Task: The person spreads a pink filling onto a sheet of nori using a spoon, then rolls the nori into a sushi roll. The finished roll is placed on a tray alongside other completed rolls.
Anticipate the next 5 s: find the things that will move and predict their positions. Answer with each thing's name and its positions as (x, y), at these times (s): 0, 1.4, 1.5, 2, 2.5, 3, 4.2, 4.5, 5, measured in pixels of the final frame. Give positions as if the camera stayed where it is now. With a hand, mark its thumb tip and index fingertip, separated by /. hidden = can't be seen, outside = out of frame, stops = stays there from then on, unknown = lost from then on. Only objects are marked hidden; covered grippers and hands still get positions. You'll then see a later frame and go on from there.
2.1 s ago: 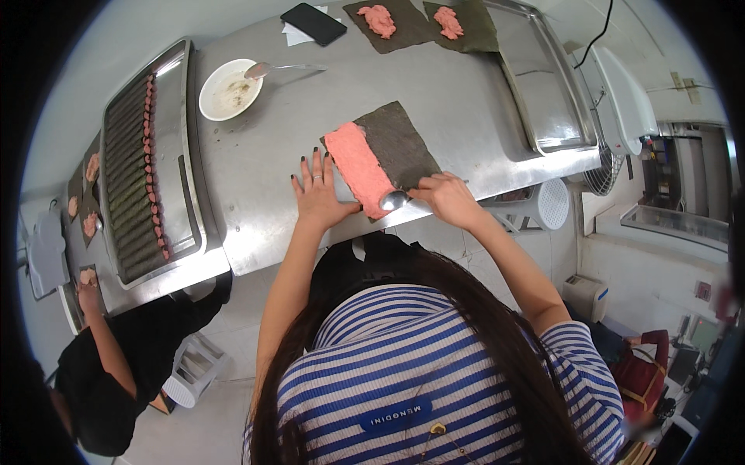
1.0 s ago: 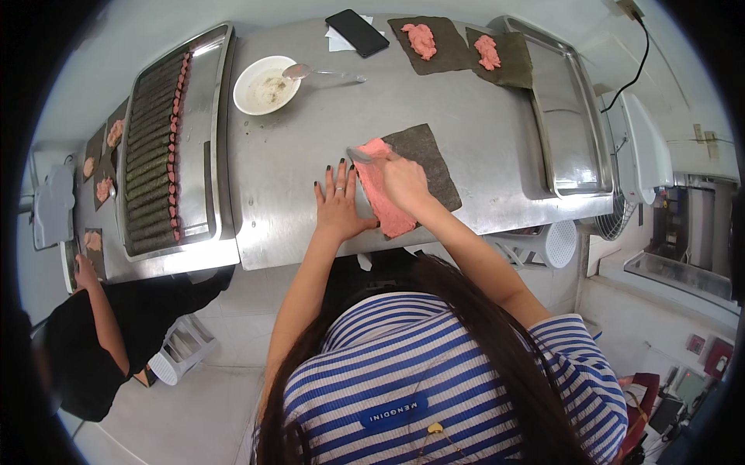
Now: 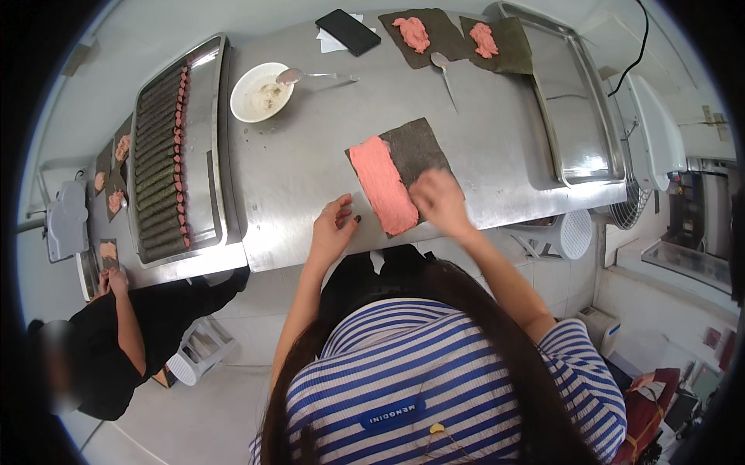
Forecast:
nori sheet with pink filling (sushi roll): (402, 176) (417, 167) (417, 169) (423, 164) (428, 163) (429, 159) (397, 184) stops
left hand: (352, 220)/(349, 195) (374, 194)/(369, 177) (375, 193)/(368, 176) (391, 173)/(379, 158) (397, 170)/(391, 154) (388, 170)/(401, 157) (360, 202)/(365, 189) (355, 203)/(359, 188) (353, 200)/(356, 187)
right hand: (417, 196)/(414, 189) (426, 216)/(428, 211) (427, 216)/(430, 211) (433, 205)/(437, 202) (410, 210)/(408, 188) (412, 195)/(415, 175) (424, 205)/(421, 196) (407, 203)/(405, 195) (422, 201)/(420, 194)

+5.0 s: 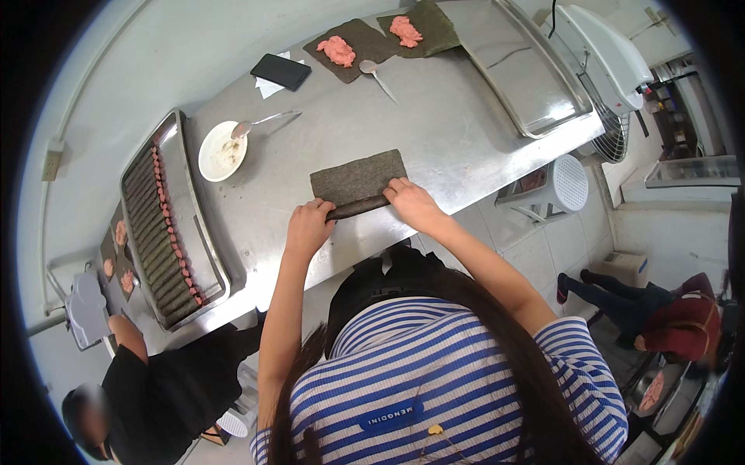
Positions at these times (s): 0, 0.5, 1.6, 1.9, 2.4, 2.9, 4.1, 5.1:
nori sheet with pink filling (sushi roll): (360, 195) (360, 184) (361, 181) (361, 182) (361, 184) (364, 182) (369, 184) (363, 188)
left hand: (332, 222)/(331, 209) (332, 213)/(330, 193) (335, 206)/(331, 190) (335, 209)/(330, 196) (336, 210)/(334, 192) (339, 202)/(336, 186) (341, 203)/(339, 190) (331, 211)/(331, 189)
right hand: (396, 202)/(393, 197) (370, 207)/(359, 194) (360, 198)/(355, 190) (364, 196)/(361, 189) (390, 187)/(384, 178) (367, 192)/(361, 182) (420, 183)/(420, 175) (385, 195)/(374, 185)

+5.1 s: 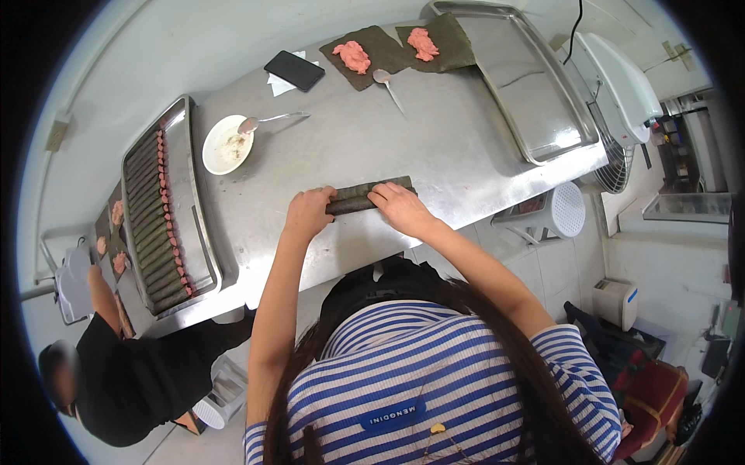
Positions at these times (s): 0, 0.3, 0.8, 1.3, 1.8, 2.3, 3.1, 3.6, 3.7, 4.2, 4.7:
nori sheet with pink filling (sushi roll): (363, 198) (340, 202) (277, 201) (285, 203) stops
left hand: (328, 217)/(331, 195) (312, 236)/(302, 207) (290, 228)/(276, 204) (293, 229)/(280, 204) (296, 229)/(283, 205) unknown
right hand: (383, 207)/(374, 196) (353, 213)/(348, 202) (299, 213)/(292, 200) (251, 162)/(243, 145) (282, 193)/(269, 190) (253, 169)/(244, 158) (252, 163)/(243, 155) (298, 175)/(276, 169) (263, 163)/(244, 155) (315, 193)/(295, 189) (249, 166)/(238, 153)

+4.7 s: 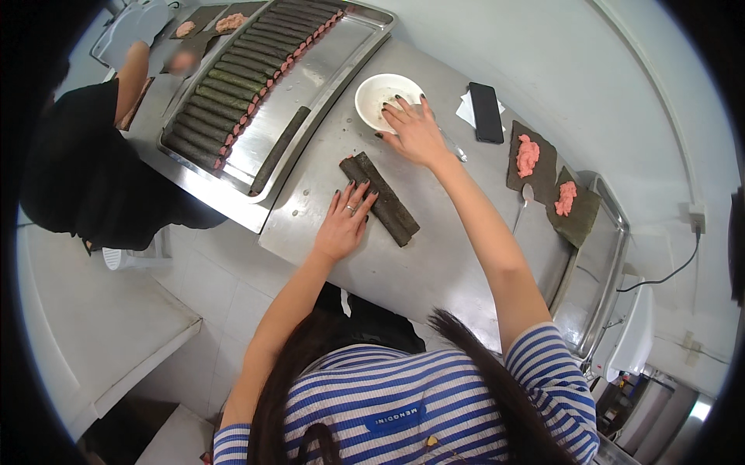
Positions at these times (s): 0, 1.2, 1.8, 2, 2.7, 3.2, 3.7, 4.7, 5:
left hand: (361, 220)/(374, 195) (361, 218)/(375, 191) (352, 193)/(371, 179) (352, 189)/(369, 180) (354, 185)/(369, 179) (353, 187)/(364, 181) (355, 183)/(371, 175) (354, 189)/(368, 183) (379, 214)/(392, 208)
right hand: (385, 137)/(387, 116) (421, 242)/(421, 219) (377, 216)/(383, 196) (377, 220)/(382, 199) (374, 209)/(381, 194) (393, 230)/(402, 214) (375, 213)/(382, 196) (408, 235)/(413, 222) (406, 240)/(412, 222)

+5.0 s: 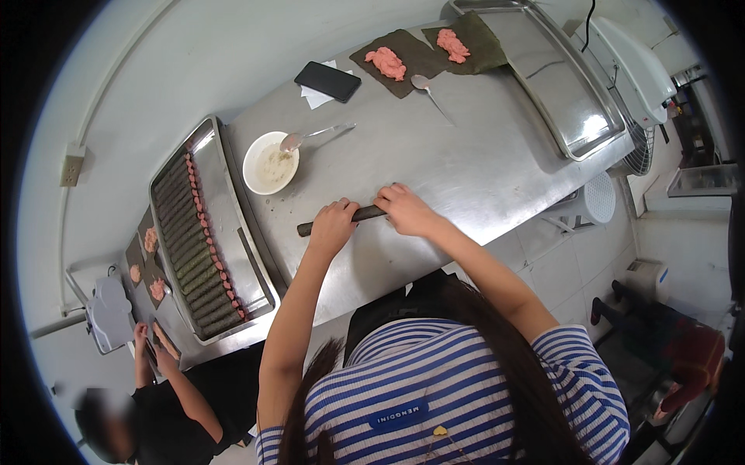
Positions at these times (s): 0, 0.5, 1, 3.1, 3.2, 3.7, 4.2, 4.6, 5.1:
nori sheet with pink filling (sushi roll): (352, 217) (343, 217) (344, 220) (368, 206) (368, 207) (366, 205) (364, 205) stops
metal spoon: (431, 96) (428, 95) (423, 204) (289, 226) (288, 223) (284, 216) (287, 204) (293, 218) (283, 201)
left hand: (354, 224)/(355, 210) (352, 224)/(353, 209) (375, 219)/(377, 204) (374, 216)/(366, 204) (374, 216)/(366, 204) (372, 214)/(365, 201) (370, 215)/(363, 201) stops
right hand: (391, 215)/(380, 200) (432, 103)/(435, 98) (429, 207)/(428, 202) (289, 211)/(292, 208) (286, 207)/(289, 204) (282, 198)/(286, 195) (285, 187)/(287, 184) (293, 200)/(296, 196) (295, 172)/(293, 174)

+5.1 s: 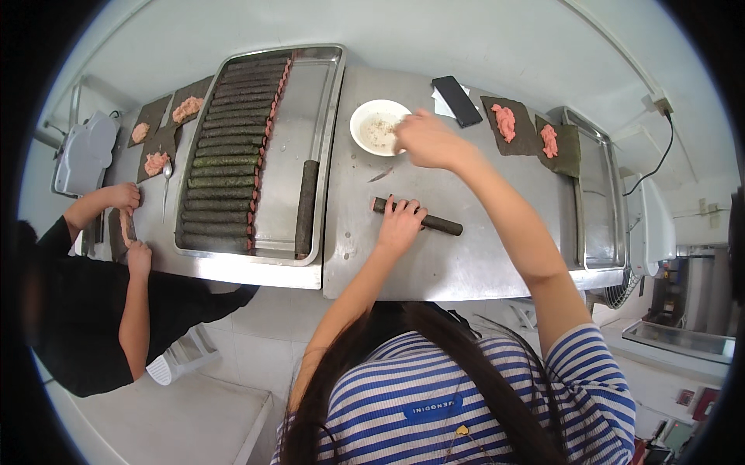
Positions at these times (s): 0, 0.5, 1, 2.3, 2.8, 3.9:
nori sheet with pink filling (sushi roll): (418, 217) (413, 218) (405, 217) (404, 226) (406, 245) (400, 296)
metal spoon: (392, 167) (520, 174) stops
left hand: (417, 229)/(422, 211) (391, 235)/(397, 210) (375, 219)/(384, 196) (379, 233)/(383, 220) (389, 261)/(385, 248) (394, 317)/(383, 306)
right hand: (410, 152)/(405, 152) (517, 185)/(520, 178) (478, 180)/(482, 167) (426, 235)/(424, 224) (431, 242)/(424, 237) (421, 277)/(407, 275)

